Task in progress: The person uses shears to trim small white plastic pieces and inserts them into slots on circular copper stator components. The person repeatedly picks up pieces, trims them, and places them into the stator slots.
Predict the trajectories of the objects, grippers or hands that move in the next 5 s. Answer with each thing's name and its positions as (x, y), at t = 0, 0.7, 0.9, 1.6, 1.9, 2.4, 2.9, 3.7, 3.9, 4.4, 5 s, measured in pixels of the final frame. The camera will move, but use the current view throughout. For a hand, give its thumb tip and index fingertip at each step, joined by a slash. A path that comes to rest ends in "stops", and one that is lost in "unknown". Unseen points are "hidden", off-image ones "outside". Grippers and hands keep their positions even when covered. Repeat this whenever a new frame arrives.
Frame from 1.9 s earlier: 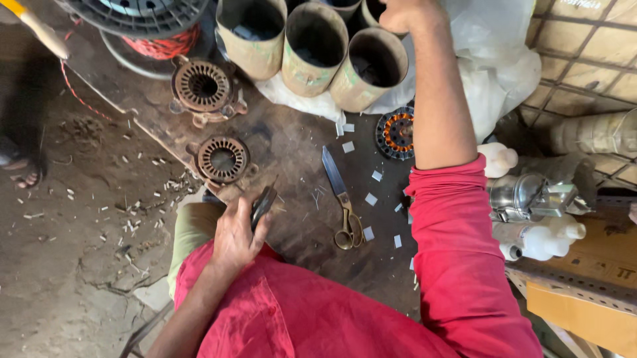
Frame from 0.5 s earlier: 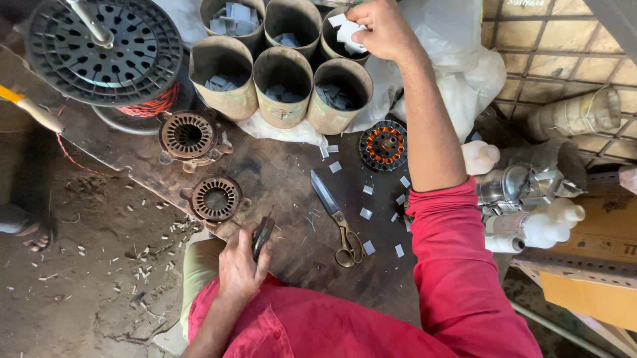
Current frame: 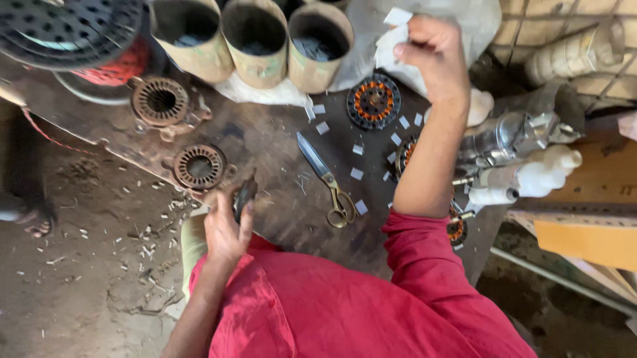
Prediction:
brass-handled steel shears: (328, 181) (328, 181) (328, 181) (328, 181) (340, 184) (323, 231) (315, 235) (323, 230) (329, 222) (319, 241) (310, 243)
rusty stator ring with white slot liners: (244, 199) (264, 198) (266, 201) stops
bunch of small white plastic pieces: (392, 46) (351, 165) stops
small white plastic piece: hidden hidden hidden (299, 194) (285, 190) (268, 186) (271, 190) (275, 197) (264, 197) (263, 203) hidden
left hand: (250, 203)/(237, 185) (255, 187)/(250, 185) (257, 190)/(238, 176) (301, 195)/(303, 182) (283, 188)/(284, 182) (259, 180)/(266, 174) (276, 204)/(274, 198) (271, 196)/(269, 190) (264, 185)/(254, 182) (261, 196)/(267, 189) (272, 202)/(268, 198)
right hand: (394, 59)/(395, 46) (368, 170)/(368, 160) (364, 168)/(365, 158) (334, 198)/(333, 192) (351, 217)/(353, 201) (369, 245)/(344, 256) (362, 246)/(335, 257) (348, 251)/(342, 254) (360, 242)/(347, 248) (361, 245)/(338, 258) (354, 246)/(333, 259)

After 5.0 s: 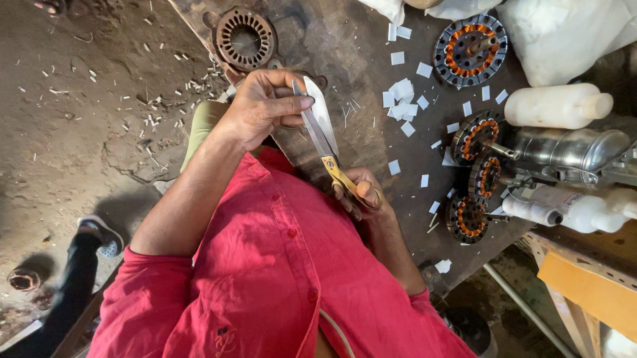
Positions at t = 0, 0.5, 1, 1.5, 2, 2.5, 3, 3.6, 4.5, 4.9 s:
brass-handled steel shears: (329, 163) (328, 163) (361, 139) (372, 100) stops
rusty stator ring with white slot liners: (295, 105) (295, 105) (295, 105) (295, 105) (334, 93) (241, 57) (313, 71) (307, 88) (311, 79) (314, 76)
small white plastic piece: hidden hidden (294, 97) (355, 142) (331, 110) (307, 78) (319, 90) (314, 110) (313, 117) hidden
left hand: (306, 100)/(304, 94) (307, 104)/(310, 93) (296, 89)/(299, 88) (348, 146)/(356, 141) (337, 115)/(358, 92) (240, 53)/(242, 31) (299, 65)/(304, 51) (296, 76)/(297, 63) (305, 76)/(305, 64) (305, 78)/(304, 59)
right hand: (370, 188)/(340, 194) (354, 193)/(340, 196) (355, 169)/(365, 174) (331, 106)/(334, 87) (339, 62)/(342, 51) (319, 91)/(319, 80) (324, 97)/(327, 95) (318, 112)/(322, 114) (319, 119)/(320, 112) (315, 114)/(328, 97)

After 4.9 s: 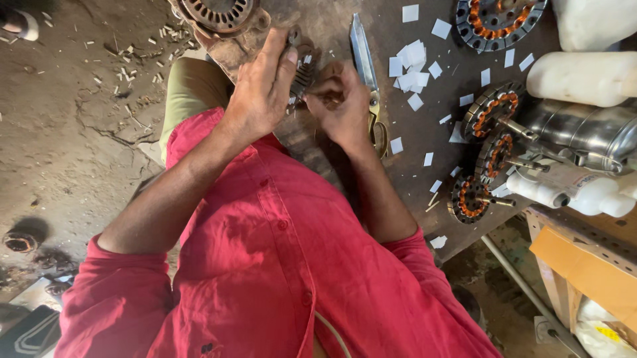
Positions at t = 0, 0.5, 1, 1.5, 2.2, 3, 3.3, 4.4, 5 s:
brass-handled steel shears: (372, 96) (372, 96) (372, 96) (372, 96) (381, 117) (381, 112) (372, 117) (369, 124) (344, 159)
rusty stator ring with white slot liners: (301, 70) (285, 66) (278, 69) (285, 77) stops
small white plastic piece: hidden hidden hidden (380, 85) (353, 114) (325, 144) (327, 145) (327, 110) (316, 58)
left hand: (291, 56)/(290, 28) (276, 55)/(268, 26) (268, 69)/(245, 22) (326, 92)/(321, 66) (306, 68)/(305, 56) (316, 144)/(320, 130) (317, 144)/(330, 134) (314, 105)/(336, 105) (313, 57)/(322, 39)
right hand: (307, 96)/(323, 74) (393, 56)/(400, 49) (408, 63)/(422, 49) (390, 93)/(396, 90) (377, 144)/(387, 139) (374, 144)/(372, 156) (363, 148)/(365, 160) (363, 156)/(357, 163) (391, 193)/(345, 190)

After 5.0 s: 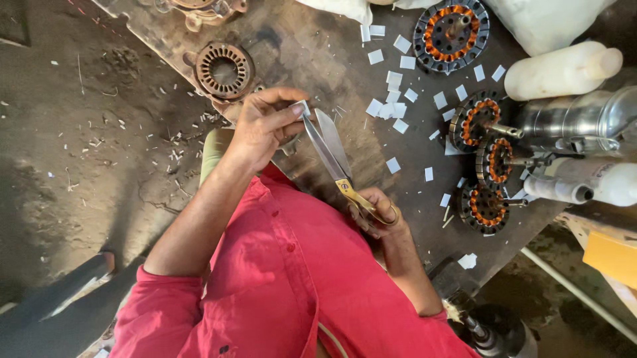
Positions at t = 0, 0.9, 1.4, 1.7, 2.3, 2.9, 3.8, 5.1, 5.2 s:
brass-handled steel shears: (344, 186) (333, 179) (331, 181) (349, 173) (344, 183) (336, 180) (333, 180) (351, 171) (350, 174)
small white plastic piece: (301, 108) (297, 110) (295, 111) (296, 112) (297, 115) hidden hidden (275, 131) (275, 131)
left hand: (299, 108)/(304, 95) (307, 124)/(304, 118) (306, 126)/(306, 117) (301, 112)/(296, 105) (294, 107)/(300, 100) (301, 123)/(301, 112) (306, 127)/(306, 118) (401, 132)/(404, 112) (401, 131)/(404, 118)
right hand: (392, 209)/(355, 217) (369, 202)/(345, 208) (346, 210)/(346, 211) (366, 200)/(359, 205) (387, 204)/(353, 212) (378, 201)/(348, 209) (343, 210)/(349, 212) (356, 204)/(356, 209) (353, 207)/(354, 211)

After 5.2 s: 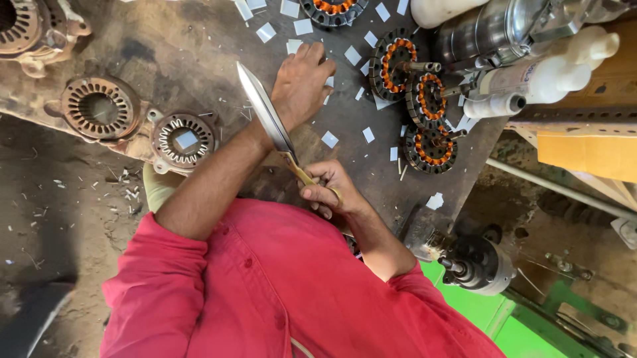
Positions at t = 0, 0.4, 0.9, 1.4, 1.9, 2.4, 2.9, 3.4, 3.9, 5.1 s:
brass-handled steel shears: (289, 157) (303, 158) (296, 173) (289, 170) (283, 170) (287, 167) (304, 165) (290, 174) (279, 173) (273, 170)
small white plastic piece: hidden hidden (216, 93) hidden hidden hidden (199, 106) (202, 124) hidden (193, 132)
left hand: (331, 90)/(329, 75) (286, 94)/(294, 85) (212, 88)/(213, 74) (227, 124)/(232, 103) (231, 123)/(232, 109) (228, 124)/(230, 108) (206, 106)/(200, 87) (198, 117)/(207, 102) (223, 127)/(223, 112) (268, 113)/(261, 96)
right hand: (302, 192)/(307, 194) (324, 188)/(318, 192) (347, 183)/(315, 203) (334, 181)/(309, 197) (317, 189)/(305, 199) (306, 200)/(312, 197) (348, 182)/(320, 194) (337, 182)/(310, 201) (320, 185)/(304, 198) (295, 198)/(301, 202)

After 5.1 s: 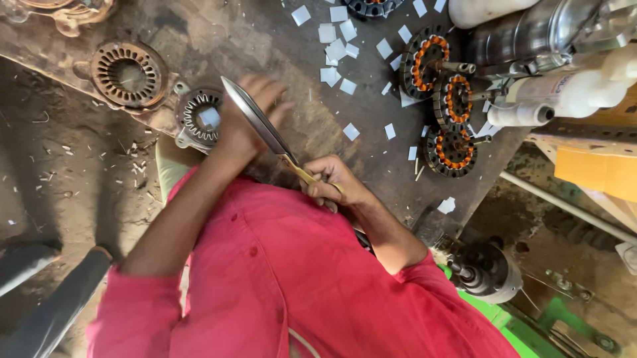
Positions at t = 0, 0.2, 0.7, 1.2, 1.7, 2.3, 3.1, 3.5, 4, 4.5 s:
brass-handled steel shears: (287, 160) (299, 161) (324, 159) (310, 164) (304, 162) (304, 166) (317, 168) (309, 165) (302, 164) (302, 167)
small white plastic piece: hidden hidden (268, 80) (246, 100) hidden hidden (229, 93) (237, 104) hidden hidden
left hand: (285, 103)/(279, 87) (331, 80)/(324, 62) (270, 83)/(275, 68) (244, 107)/(247, 91) (251, 110)/(250, 101) (252, 116)/(252, 105) (228, 90)/(233, 78) (235, 111)/(238, 95) (246, 114)/(243, 104) (247, 117)/(245, 104)
right hand: (308, 189)/(312, 194) (318, 191)/(320, 194) (372, 179)/(338, 190) (358, 174)/(329, 190) (340, 180)/(324, 189) (330, 193)/(326, 193) (364, 180)/(334, 193) (356, 176)/(330, 192) (338, 179)/(323, 191) (328, 191)/(324, 193)

